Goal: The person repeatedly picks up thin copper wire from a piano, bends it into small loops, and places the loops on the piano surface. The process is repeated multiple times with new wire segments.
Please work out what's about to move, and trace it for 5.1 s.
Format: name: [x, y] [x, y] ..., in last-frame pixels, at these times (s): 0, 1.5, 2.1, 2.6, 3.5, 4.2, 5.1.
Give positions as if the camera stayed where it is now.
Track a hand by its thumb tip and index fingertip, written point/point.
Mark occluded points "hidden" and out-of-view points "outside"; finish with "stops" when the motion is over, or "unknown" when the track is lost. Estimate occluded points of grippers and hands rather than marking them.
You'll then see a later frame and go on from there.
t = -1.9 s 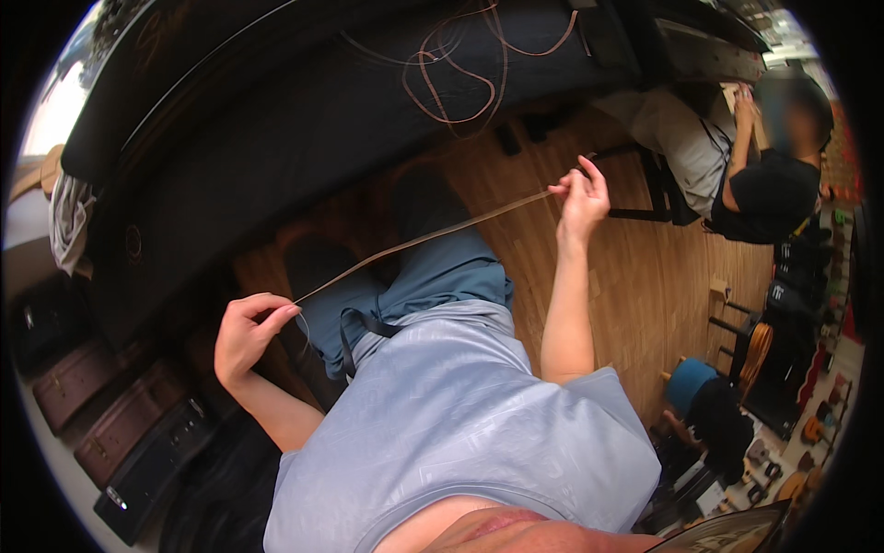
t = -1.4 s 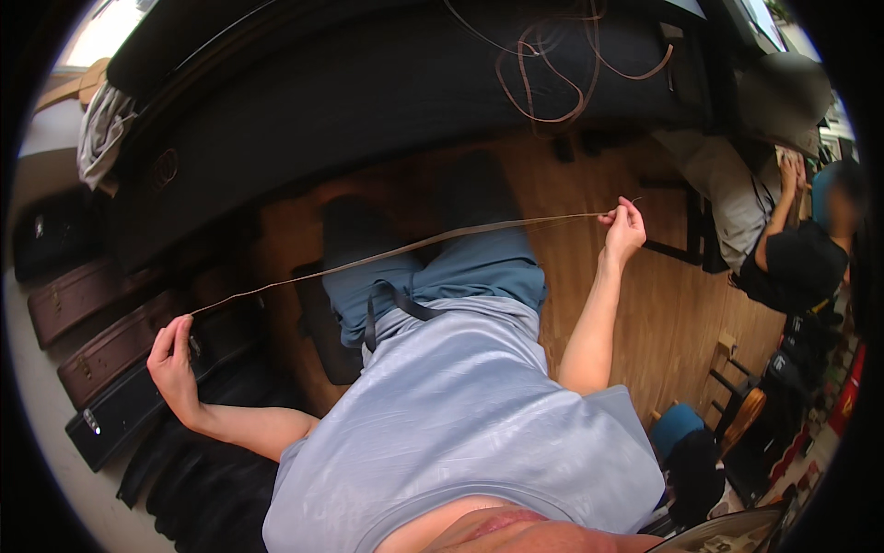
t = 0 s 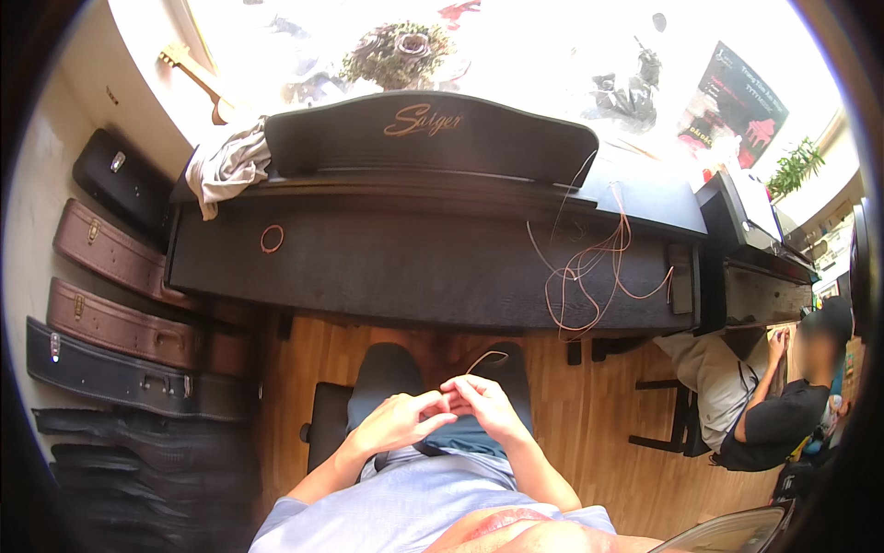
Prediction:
thin copper wire: [470, 373] [496, 400] [464, 419] [485, 379] [484, 385] [460, 410] [451, 395]
left hand: [448, 415]/[443, 408] [491, 413]/[484, 411] [457, 413]/[460, 409] [463, 395]/[467, 392] [455, 389]/[461, 388] [459, 403]/[461, 400] [443, 377]/[446, 390]
right hand: [458, 382]/[443, 391] [544, 370]/[522, 365] [474, 425]/[462, 435] [496, 395]/[482, 389] [510, 389]/[487, 378] [472, 409]/[460, 419] [468, 401]/[457, 390]

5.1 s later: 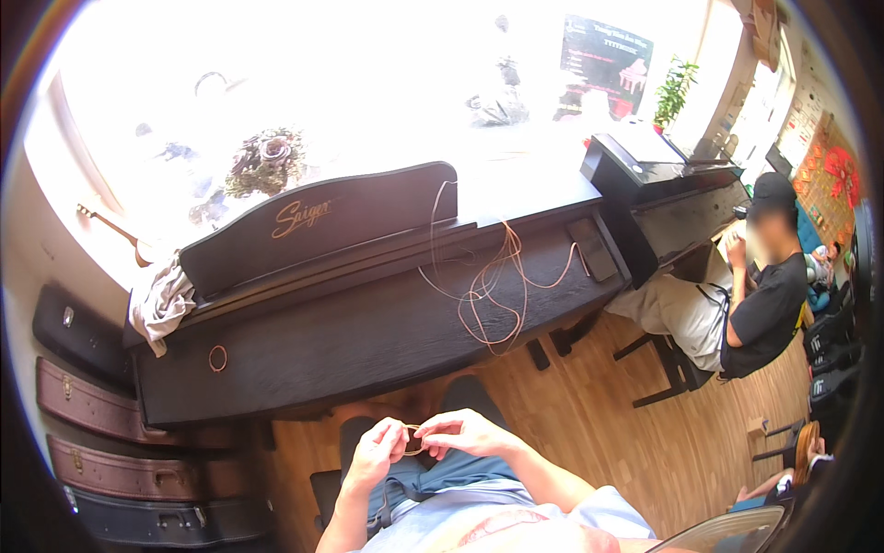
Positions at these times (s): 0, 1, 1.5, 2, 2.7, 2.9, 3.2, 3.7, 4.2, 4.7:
thin copper wire: [412, 440] [415, 417] [423, 411] [419, 411] [423, 413] [432, 417] [431, 415] [425, 417] stops
left hand: [398, 427]/[405, 437] [400, 413]/[407, 419] [401, 400]/[413, 414] [401, 398]/[414, 415] [413, 407]/[416, 410] [416, 408]/[428, 417] [416, 407]/[428, 417] [409, 404]/[419, 418] [410, 410]/[413, 414] [408, 414]/[409, 409]
right hand: [428, 439]/[416, 434] [425, 433]/[423, 426] [430, 415]/[426, 408] [430, 409]/[433, 394] [446, 424]/[440, 416] [441, 422]/[436, 399] [439, 412]/[434, 403] [437, 421]/[436, 419] [445, 414]/[443, 414] [438, 434]/[438, 431]

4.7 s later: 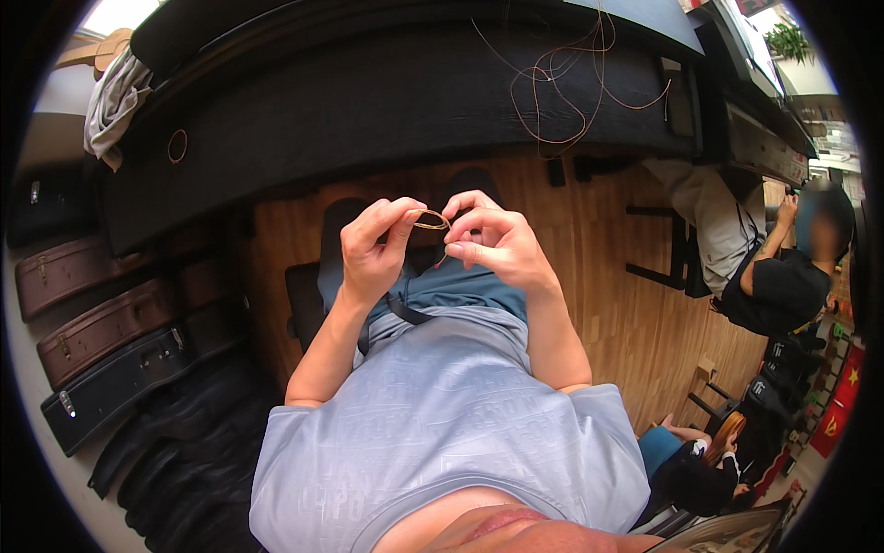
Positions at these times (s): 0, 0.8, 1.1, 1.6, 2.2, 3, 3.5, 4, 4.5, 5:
thin copper wire: [431, 221] [437, 202] [443, 208] [437, 217] [431, 222] [417, 205] [427, 205] [429, 230] [442, 240] [438, 227]
left hand: [417, 211]/[420, 203] [416, 198]/[428, 198] [420, 199]/[435, 205] [424, 207]/[437, 215] [418, 209]/[427, 220] [384, 189]/[408, 194] [400, 194]/[414, 183] [414, 208]/[429, 200] [428, 219]/[439, 209] [421, 212]/[431, 195]
right hand: [452, 247]/[452, 243] [450, 210]/[454, 203] [456, 206]/[461, 200] [451, 215]/[446, 208] [442, 217]/[438, 206] [486, 209]/[473, 194] [527, 184]/[518, 169] [456, 241]/[447, 233] [465, 219]/[452, 203] [467, 220]/[449, 190]

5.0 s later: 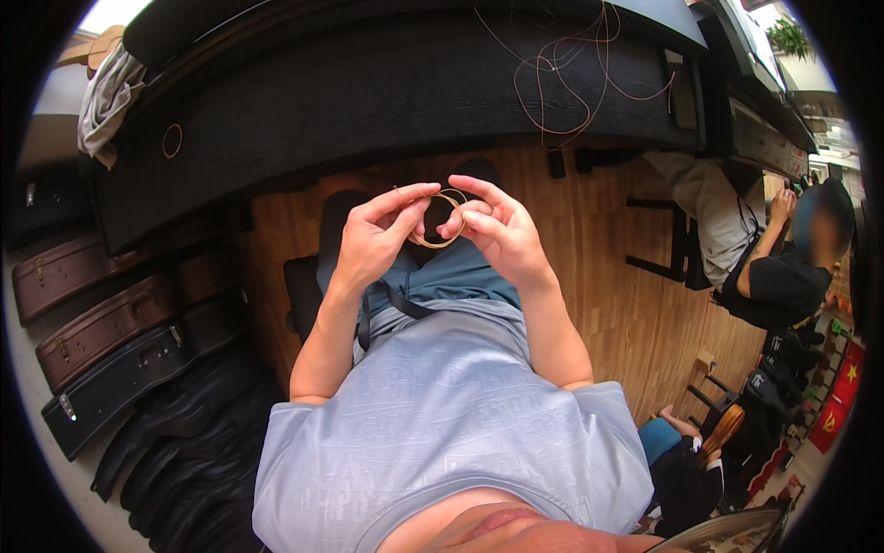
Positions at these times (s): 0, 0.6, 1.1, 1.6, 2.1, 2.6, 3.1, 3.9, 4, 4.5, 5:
thin copper wire: [441, 220] [431, 216] [434, 212] [437, 220] [443, 229] [439, 212] [450, 200] [434, 205] [430, 206] [431, 201] [434, 197]
left hand: [423, 204]/[434, 187] [419, 207]/[420, 188] [412, 199]/[415, 187] [394, 196]/[376, 164] [415, 205]/[416, 191] [425, 207]/[435, 193] [429, 211]/[431, 196] [427, 208]/[425, 194] [430, 204]/[426, 195] [413, 208]/[417, 182] [433, 214]/[430, 199]
right hand: [471, 212]/[452, 182] [463, 215]/[445, 208] [462, 215]/[448, 212] [469, 202]/[451, 207] [476, 204]/[461, 216] [471, 196]/[457, 203] [480, 185]/[466, 191] [453, 205]/[446, 206] [444, 214]/[438, 212] [463, 188]/[447, 192] [466, 187]/[451, 192]

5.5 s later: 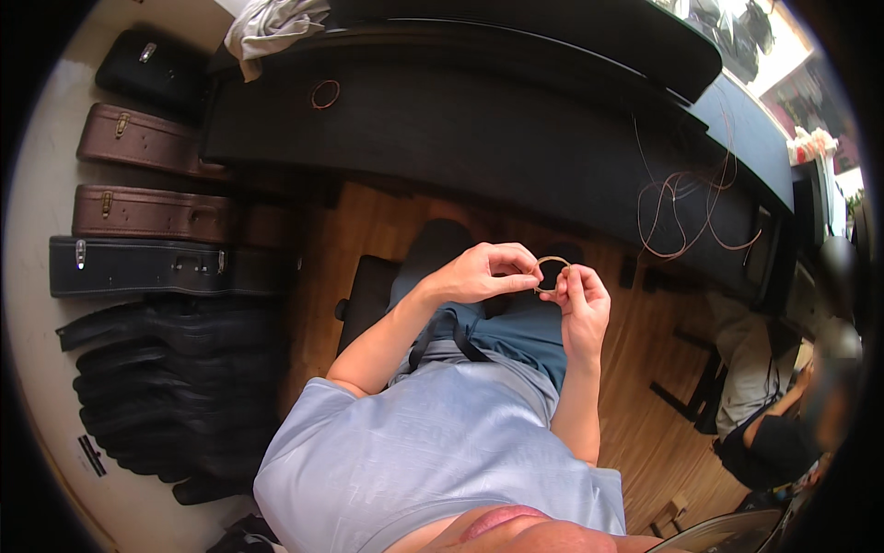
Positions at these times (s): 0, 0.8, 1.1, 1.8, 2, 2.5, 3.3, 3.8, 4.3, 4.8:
thin copper wire: [552, 274] [343, 95] [359, 90] stops
thin copper wire: [706, 210] [706, 210] [706, 210] [721, 163] [716, 161] [714, 212] [752, 219] hidden hidden hidden
left hand: [532, 283]/[539, 278] [338, 104]/[321, 100] [361, 102]/[341, 93] [556, 199]/[555, 189] [656, 220]/[667, 207] [715, 175]/[710, 162] [705, 178]/[694, 151] [703, 152]/[686, 154] [709, 151]/[692, 148] [716, 161]/[696, 150]
right hand: [574, 271]/[563, 270] [561, 284]/[558, 274] [553, 287]/[550, 276] [727, 166]/[726, 167] [717, 168]/[722, 162] [736, 224]/[749, 222] [755, 221]/[758, 223] unknown

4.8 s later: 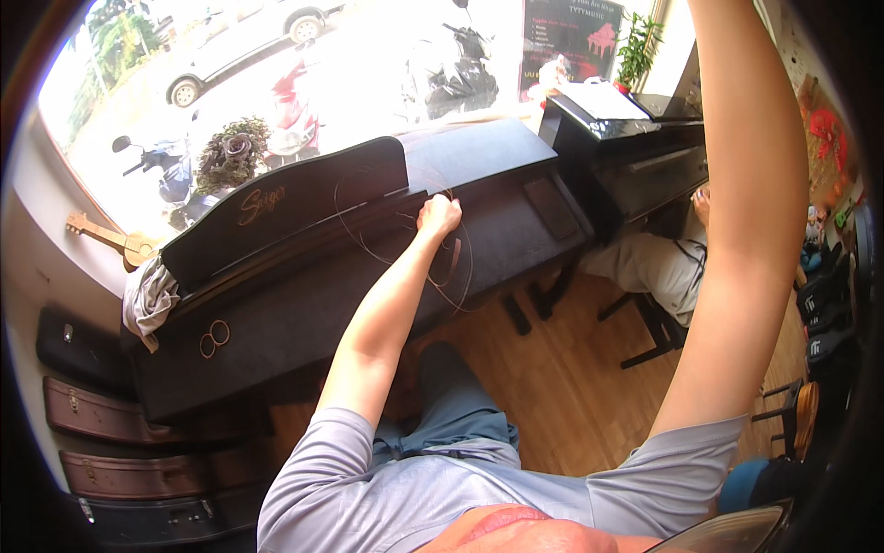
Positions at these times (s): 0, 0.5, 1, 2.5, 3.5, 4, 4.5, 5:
thin copper wire: hidden hidden hidden [446, 417] [417, 398] [397, 402] [400, 424] [388, 403]
left hand: [458, 201]/[444, 207] [465, 203]/[451, 211] [458, 205]/[437, 213] [431, 415]/[431, 419] [406, 408]/[410, 398] [401, 412]/[403, 409] [385, 420]/[396, 420] [408, 424]/[405, 427]
right hand: [660, 6]/[650, 16] [727, 119]/[716, 124] [714, 137]/[702, 140] [474, 411]/[471, 415] [429, 388]/[442, 403] [387, 386]/[384, 383] [424, 432]/[420, 445] [396, 405]/[394, 404]

